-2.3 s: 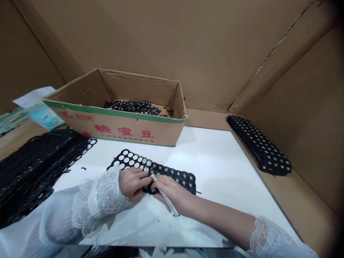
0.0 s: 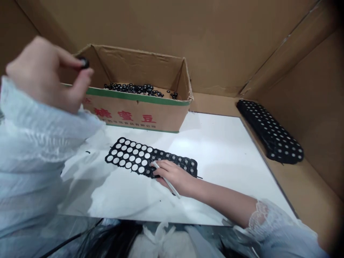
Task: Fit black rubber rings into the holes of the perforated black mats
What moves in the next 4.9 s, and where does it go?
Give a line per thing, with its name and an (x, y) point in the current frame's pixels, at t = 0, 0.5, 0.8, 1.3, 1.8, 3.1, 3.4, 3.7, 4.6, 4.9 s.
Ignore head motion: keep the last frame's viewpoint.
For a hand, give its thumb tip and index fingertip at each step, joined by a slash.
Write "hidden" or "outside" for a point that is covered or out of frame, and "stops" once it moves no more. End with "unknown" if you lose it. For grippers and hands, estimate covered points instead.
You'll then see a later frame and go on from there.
white pen-shaped tool: (167, 180) (176, 174) (174, 164) (175, 166) (172, 165) (180, 159) stops
right hand: (158, 179)/(155, 177) (164, 169)/(160, 159) (167, 161)/(168, 156) (167, 162)/(168, 162) (165, 160)/(165, 164) (171, 155)/(172, 168) stops

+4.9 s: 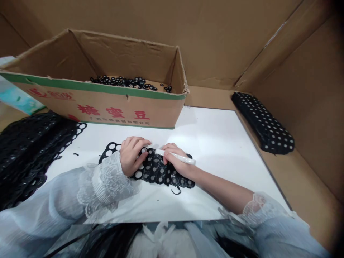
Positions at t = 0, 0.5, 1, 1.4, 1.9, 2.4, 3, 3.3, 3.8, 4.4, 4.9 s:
white pen-shaped tool: (175, 156) (176, 158) (173, 160) (173, 160) (174, 162) (173, 163) (178, 157) (175, 163) (167, 164) (171, 162) (166, 164)
left hand: (147, 152)/(150, 146) (149, 155)/(149, 155) (150, 155)/(154, 149) (152, 158)/(150, 157) (145, 152)/(143, 146) (95, 64)/(96, 58) (144, 158)/(148, 156) (144, 158)/(145, 160) (145, 160)/(144, 163) (144, 156)/(142, 160) (148, 159)/(141, 165)
right hand: (165, 152)/(167, 166) (166, 155)/(170, 166) (162, 157)/(166, 168) (162, 157)/(166, 169) (164, 158)/(168, 167) (163, 159)/(167, 168) (167, 154)/(170, 168) (163, 160)/(167, 172) (158, 159)/(161, 168) (160, 161)/(161, 172) (155, 160)/(158, 166)

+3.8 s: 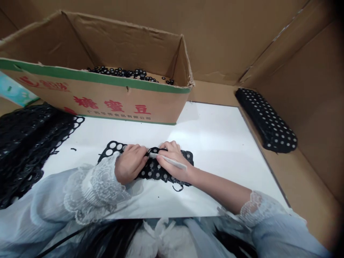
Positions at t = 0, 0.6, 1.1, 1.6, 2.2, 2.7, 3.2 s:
left hand: (146, 156)/(145, 159) (144, 152)/(142, 156) (148, 156)/(141, 161) (143, 153)/(143, 153) (145, 154)/(144, 153) (145, 155)/(143, 156) (145, 155)/(146, 150)

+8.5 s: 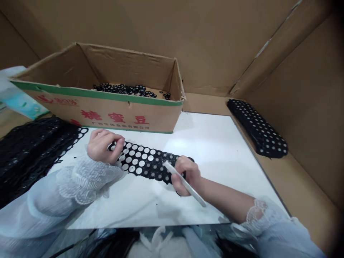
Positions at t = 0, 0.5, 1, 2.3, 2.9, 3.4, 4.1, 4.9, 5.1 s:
white pen-shaped tool: (184, 183) (172, 165) (171, 163) (170, 152) (168, 154) (169, 153) stops
left hand: (121, 140)/(122, 141) (142, 175)/(145, 162) (146, 178)/(144, 163) (149, 171)/(146, 167) stops
right hand: (174, 177)/(180, 177) (162, 163)/(168, 163) (160, 161)/(167, 163) (166, 152)/(171, 150) (162, 158)/(166, 156) (163, 154)/(167, 153) (165, 153)/(170, 151) (164, 154)/(168, 152) (163, 154)/(167, 153)

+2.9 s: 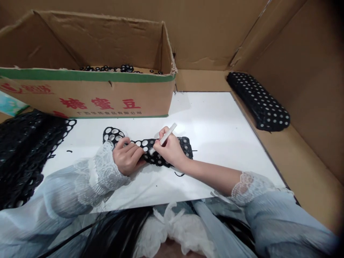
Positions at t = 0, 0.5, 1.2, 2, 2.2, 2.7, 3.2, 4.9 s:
left hand: (148, 156)/(142, 155) (147, 156)/(142, 155) (148, 156)/(142, 154) (147, 155)/(143, 153) (147, 155)/(142, 153) (144, 152)/(146, 145) (138, 161)/(140, 157) (62, 51)/(49, 41)
right hand: (158, 142)/(162, 140) (159, 139)/(163, 137) (161, 137)/(166, 135) (160, 138)/(164, 136) (159, 139)/(163, 137) (156, 145)/(160, 142) (154, 146)/(158, 145) (154, 146)/(157, 146)

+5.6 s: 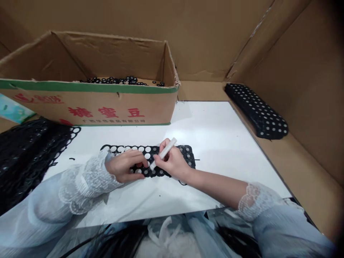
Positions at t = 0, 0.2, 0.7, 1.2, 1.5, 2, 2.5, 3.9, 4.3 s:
white pen-shaped tool: (163, 154) (165, 157) (169, 161) (169, 166) (169, 163) (162, 168) (169, 165) (166, 169) (167, 169)
left hand: (144, 174)/(146, 169) (145, 174)/(146, 170) (143, 172)/(145, 170) (143, 171)/(141, 174) (144, 172)/(146, 169) (144, 172)/(143, 170) stops
right hand: (157, 157)/(163, 153) (157, 160)/(164, 158) (158, 163)/(166, 163) (156, 167)/(164, 169) (155, 165)/(165, 166) (151, 169)/(157, 169) (155, 165)/(163, 164) (152, 169)/(161, 169) (155, 170)/(164, 170)

